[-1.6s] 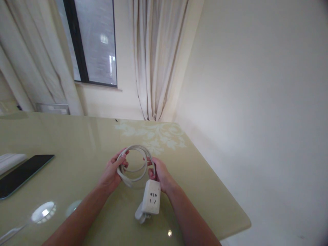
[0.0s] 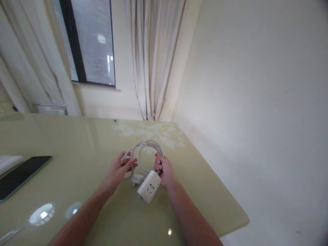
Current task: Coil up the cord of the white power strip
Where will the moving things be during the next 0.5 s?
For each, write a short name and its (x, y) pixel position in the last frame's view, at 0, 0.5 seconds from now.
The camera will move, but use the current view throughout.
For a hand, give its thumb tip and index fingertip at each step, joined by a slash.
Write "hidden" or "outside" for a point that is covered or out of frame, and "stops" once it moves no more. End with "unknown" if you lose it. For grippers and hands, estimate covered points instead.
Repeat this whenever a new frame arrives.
left hand: (136, 158)/(134, 156) (140, 161)/(143, 160)

